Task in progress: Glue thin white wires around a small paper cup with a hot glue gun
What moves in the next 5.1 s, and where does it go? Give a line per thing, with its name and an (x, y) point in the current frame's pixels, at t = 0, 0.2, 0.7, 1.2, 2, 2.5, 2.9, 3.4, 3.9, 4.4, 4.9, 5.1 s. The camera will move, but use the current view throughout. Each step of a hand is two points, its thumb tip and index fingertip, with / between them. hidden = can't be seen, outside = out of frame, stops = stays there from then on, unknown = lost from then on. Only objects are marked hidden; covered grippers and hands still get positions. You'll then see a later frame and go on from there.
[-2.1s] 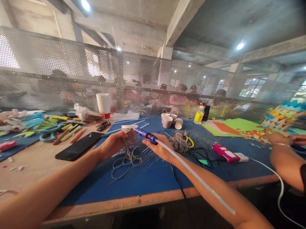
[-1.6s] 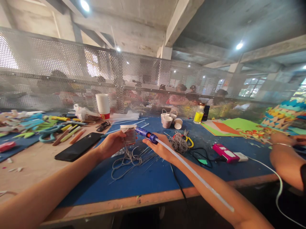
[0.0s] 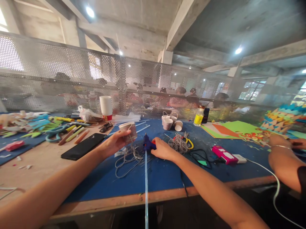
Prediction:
small paper cup wrapped in cord: (128, 131) (129, 132) (138, 132) (140, 134) (143, 137) stops
blue hot glue gun: (148, 144) (147, 147) (162, 150) stops
long grey-white cord: (128, 162) (128, 162) (131, 162) (134, 162) (137, 162) stops
left hand: (131, 132)/(134, 127) (133, 132)/(136, 129) (147, 133)/(147, 131) (145, 134)/(149, 133) (147, 136)/(151, 133) stops
right hand: (152, 150)/(152, 144) (152, 152)/(151, 145) (144, 141)/(147, 140) (150, 139)/(149, 135) (152, 130)/(152, 134) (153, 131)/(153, 135) stops

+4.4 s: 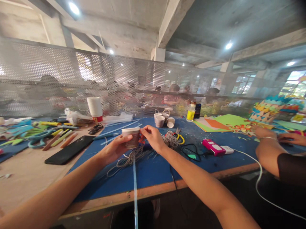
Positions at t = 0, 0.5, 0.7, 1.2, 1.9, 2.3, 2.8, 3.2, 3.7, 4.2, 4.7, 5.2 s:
small paper cup wrapped in cord: (131, 137) (131, 137) (132, 137) (132, 137) (132, 137) (128, 135) (125, 134) (119, 130) (117, 130) (118, 129) stops
blue hot glue gun: (146, 147) (146, 147) (146, 147) (146, 147) (146, 147) (146, 147) (146, 147) (146, 147) (146, 147) (146, 147) (139, 145) (143, 137)
long grey-white cord: (125, 162) (125, 162) (125, 162) (125, 162) (125, 162) (124, 161) (123, 161) (122, 162) (120, 166) (123, 164) (125, 177) (125, 177)
left hand: (134, 137)/(141, 133) (133, 136)/(141, 133) (134, 136)/(141, 132) (137, 138)/(141, 134) (136, 138)/(141, 135) (133, 134)/(137, 133) (132, 134)/(135, 135) (125, 131)/(127, 129) (123, 130)/(124, 128) (124, 131)/(125, 129) stops
right hand: (140, 129)/(142, 134) (140, 128)/(142, 134) (141, 128)/(142, 133) (140, 129)/(142, 133) (140, 130)/(142, 133) (136, 136)/(136, 135) (131, 145)/(131, 136) (129, 148)/(127, 144) (127, 162)/(123, 160) (120, 208)/(111, 195) (143, 147)/(143, 140) (149, 140)/(147, 134)

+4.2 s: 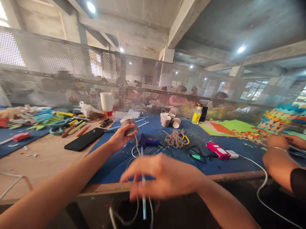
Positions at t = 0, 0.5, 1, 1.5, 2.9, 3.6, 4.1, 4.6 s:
blue hot glue gun: (147, 141) (146, 141) (151, 134) (159, 125) (152, 125) (149, 131) stops
long grey-white cord: (136, 155) (138, 167) stops
left hand: (134, 126)/(135, 125) (136, 128)/(138, 125) (135, 128)/(136, 124) (133, 127)/(134, 122) (134, 129)/(138, 125) (139, 132)/(140, 128) stops
right hand: (136, 191)/(128, 179) (150, 144)/(150, 137) (156, 138)/(154, 132) (164, 129)/(163, 125) (148, 130)/(148, 132) (146, 136)/(150, 138) stops

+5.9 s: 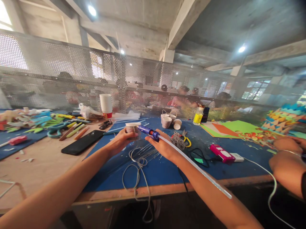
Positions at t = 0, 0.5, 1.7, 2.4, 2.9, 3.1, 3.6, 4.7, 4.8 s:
blue hot glue gun: (150, 132) (150, 132) (151, 133) (151, 132) (151, 132) (151, 132) (151, 132) (157, 127) (157, 129)
left hand: (139, 134)/(140, 129) (138, 134)/(140, 128) (138, 134)/(141, 130) (137, 133)/(140, 128) (137, 133)/(140, 129) (137, 133)/(140, 129) (138, 134)/(141, 129) (135, 131)/(137, 127) (134, 130)/(136, 126)
right hand: (147, 138)/(153, 140) (147, 137)/(153, 140) (147, 137)/(153, 140) (148, 136)/(153, 139) (148, 136)/(153, 139) (148, 136)/(153, 139) (148, 137)/(153, 140) (155, 133)/(159, 129) (156, 135)/(160, 130)

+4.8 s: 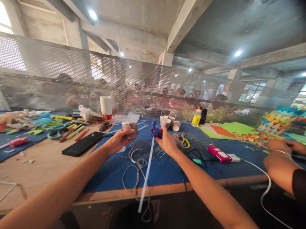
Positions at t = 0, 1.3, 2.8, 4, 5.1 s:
small paper cup wrapped in cord: (130, 130) (130, 129) (135, 134) hidden (135, 134)
blue hot glue gun: (156, 130) (167, 144) stops
left hand: (134, 131)/(136, 128) (137, 130)/(137, 129) (139, 134)/(142, 131) unknown
right hand: (156, 137)/(159, 132) (132, 138)/(139, 134) (143, 128)/(145, 130) stops

